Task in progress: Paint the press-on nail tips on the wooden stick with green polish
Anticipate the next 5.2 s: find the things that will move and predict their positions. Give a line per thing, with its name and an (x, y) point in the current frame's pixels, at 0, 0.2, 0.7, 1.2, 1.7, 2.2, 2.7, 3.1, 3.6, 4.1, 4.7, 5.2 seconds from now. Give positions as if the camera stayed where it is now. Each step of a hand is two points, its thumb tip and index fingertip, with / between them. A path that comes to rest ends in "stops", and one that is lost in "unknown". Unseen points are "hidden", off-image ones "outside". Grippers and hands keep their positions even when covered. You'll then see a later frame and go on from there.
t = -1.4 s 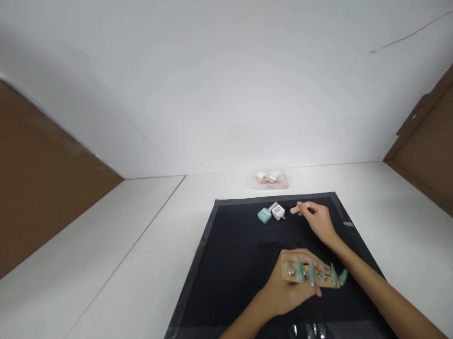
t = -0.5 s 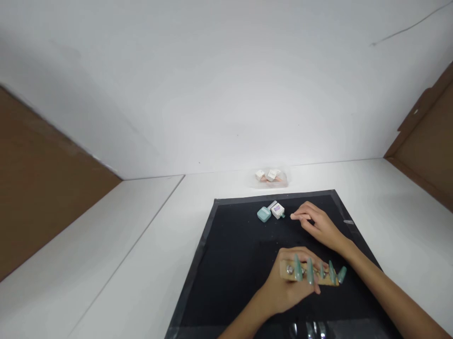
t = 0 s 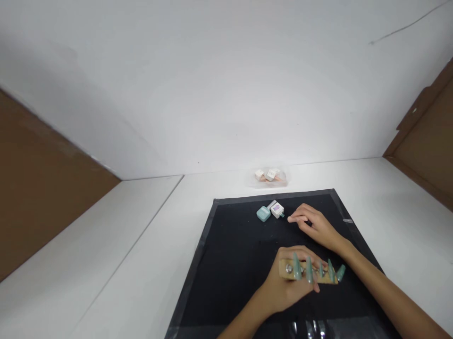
wooden stick with green press-on nail tips: (309, 272) (306, 267) (294, 254) (300, 254) (301, 254) (303, 254) (304, 257) (306, 262) (306, 261) (303, 257) (299, 256) (299, 257)
nail polish brush with pink handle: (296, 219) (306, 207) (350, 225) (339, 236) (342, 234) (343, 241) (339, 234) (340, 233) (344, 245) (339, 228) (339, 241) (344, 232)
left hand: (328, 283)/(321, 279) (323, 271)/(317, 267) (305, 253)/(306, 251) (311, 254)/(313, 251) (311, 254)/(314, 250) (313, 255)/(317, 252) (312, 260)/(317, 256) (318, 264)/(319, 262) (318, 266)/(320, 263) (316, 260)/(319, 260) (303, 255)/(311, 253) (304, 256)/(311, 255)
right hand: (297, 218)/(290, 220) (310, 205)/(302, 206) (349, 222)/(342, 224) (340, 234)/(337, 244) (344, 237)/(335, 248) (343, 239)/(340, 253) (339, 236)/(338, 250) (337, 236)/(340, 252) (339, 241)/(344, 257) (338, 232)/(337, 245) (339, 241)/(337, 254) (343, 238)/(339, 251)

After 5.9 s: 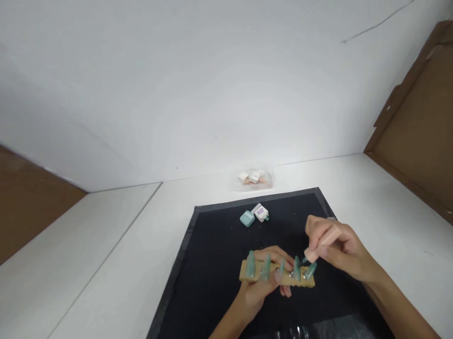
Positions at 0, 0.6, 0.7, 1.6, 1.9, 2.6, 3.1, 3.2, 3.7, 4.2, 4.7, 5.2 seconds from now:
nail polish brush with pink handle: (319, 245) (314, 248) (315, 237) (314, 235) (313, 234) (315, 253) (314, 253) (313, 239) (320, 235) (310, 238) (308, 246) (313, 244)
left hand: (284, 274)/(293, 271) (296, 278)/(297, 275) (296, 277)/(297, 275) (297, 281)/(298, 278) (296, 281)/(297, 278) (298, 281)/(298, 279) (297, 280)/(299, 277) (296, 280)/(298, 278) (279, 268)/(289, 267) (272, 257)/(280, 262) (273, 259)/(280, 267) (276, 260)/(283, 266)
right hand: (316, 247)/(318, 264) (308, 248)/(315, 263) (309, 240)/(314, 256) (303, 238)/(318, 254) (302, 237)/(317, 254) (303, 251)/(318, 268) (304, 250)/(317, 267) (303, 238)/(314, 256) (320, 236)/(315, 247) (313, 243)/(301, 247) (310, 254)/(297, 253) (313, 255)/(303, 256)

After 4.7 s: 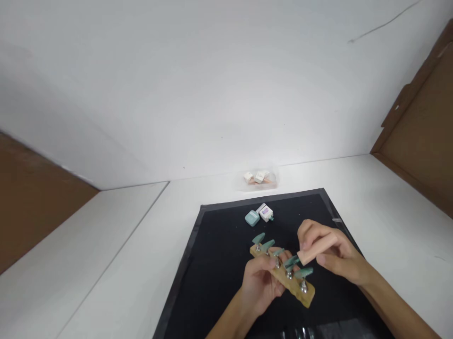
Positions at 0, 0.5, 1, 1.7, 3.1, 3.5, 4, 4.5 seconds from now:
nail polish brush with pink handle: (314, 250) (320, 248) (317, 252) (317, 253) (326, 252) (320, 257) (323, 257) (320, 253)
right hand: (316, 258)/(304, 256) (320, 260)/(310, 260) (320, 260)/(309, 260) (322, 253)/(309, 266) (324, 254)/(317, 265) (320, 262)/(310, 271) (323, 260)/(312, 268) (319, 254)/(310, 265)

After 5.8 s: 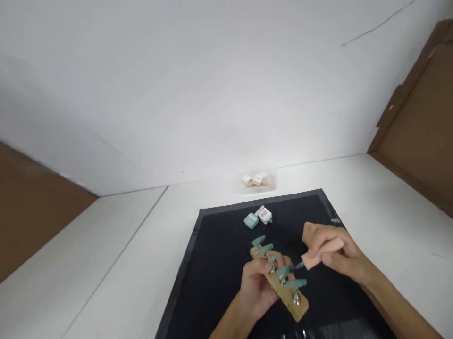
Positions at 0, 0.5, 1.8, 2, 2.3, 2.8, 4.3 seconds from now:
nail polish brush with pink handle: (319, 254) (315, 257) (316, 255) (315, 255) (316, 258) (314, 260) (329, 247)
left hand: (275, 264)/(278, 276) (276, 263)/(279, 275) (278, 265)/(284, 276) (276, 266)/(283, 276) (277, 262)/(280, 271) (277, 261)/(279, 272) (284, 271)/(292, 272)
right hand: (319, 255)/(308, 262) (317, 259)/(307, 268) (315, 256)/(304, 264) (315, 254)/(307, 264) (318, 262)/(307, 273) (317, 264)/(308, 276) (329, 239)/(325, 266)

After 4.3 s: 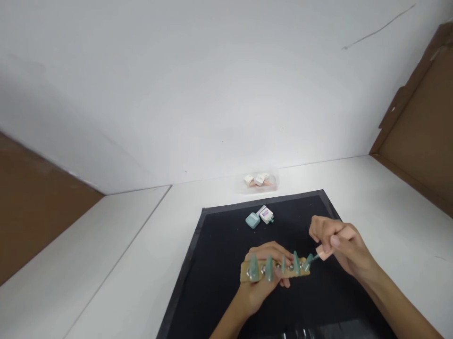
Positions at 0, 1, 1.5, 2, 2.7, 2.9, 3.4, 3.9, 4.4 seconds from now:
wooden stick with green press-on nail tips: (276, 270) (280, 276) (284, 283) (277, 270) (274, 267) (275, 266) (280, 273) (288, 277) (287, 281)
nail polish brush with pink handle: (330, 245) (326, 230) (326, 241) (328, 246) (332, 240) (326, 247) (328, 239) (315, 257) (319, 245)
left hand: (286, 268)/(293, 269) (293, 271)/(301, 271) (291, 276)/(305, 271) (288, 270)/(293, 266) (278, 265)/(286, 264) (279, 263)/(287, 263) (283, 269)/(292, 270) (298, 282)/(301, 282) (299, 284)/(302, 286)
right hand: (329, 237)/(326, 263) (320, 222)/(316, 247) (317, 231)/(319, 259) (323, 236)/(319, 265) (326, 228)/(321, 254) (319, 237)/(315, 262) (326, 227)/(319, 248) (312, 253)/(307, 271) (313, 236)/(310, 259)

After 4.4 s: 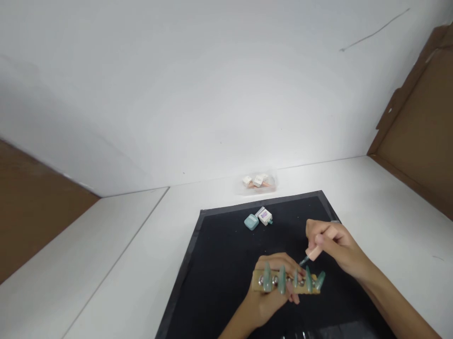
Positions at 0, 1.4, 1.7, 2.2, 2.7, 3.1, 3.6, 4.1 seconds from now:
wooden stick with green press-on nail tips: (287, 282) (290, 291) (292, 293) (290, 292) (288, 287) (278, 264) (277, 264) (281, 271)
nail polish brush with pink handle: (319, 246) (311, 224) (293, 226) (286, 225) (285, 222) (306, 219) (315, 234) (311, 242)
left hand: (299, 285)/(302, 287) (298, 289)/(307, 281) (298, 289)/(308, 283) (296, 287)/(305, 280) (298, 287)/(305, 278) (290, 263)/(292, 265) (289, 262)/(292, 264) (296, 267)/(297, 270)
right hand: (312, 236)/(310, 260) (303, 216)/(297, 222) (288, 223)/(284, 222) (283, 225)/(275, 223) (283, 222)/(276, 221) (303, 215)/(296, 218) (313, 238)/(305, 237) (310, 246)/(303, 252)

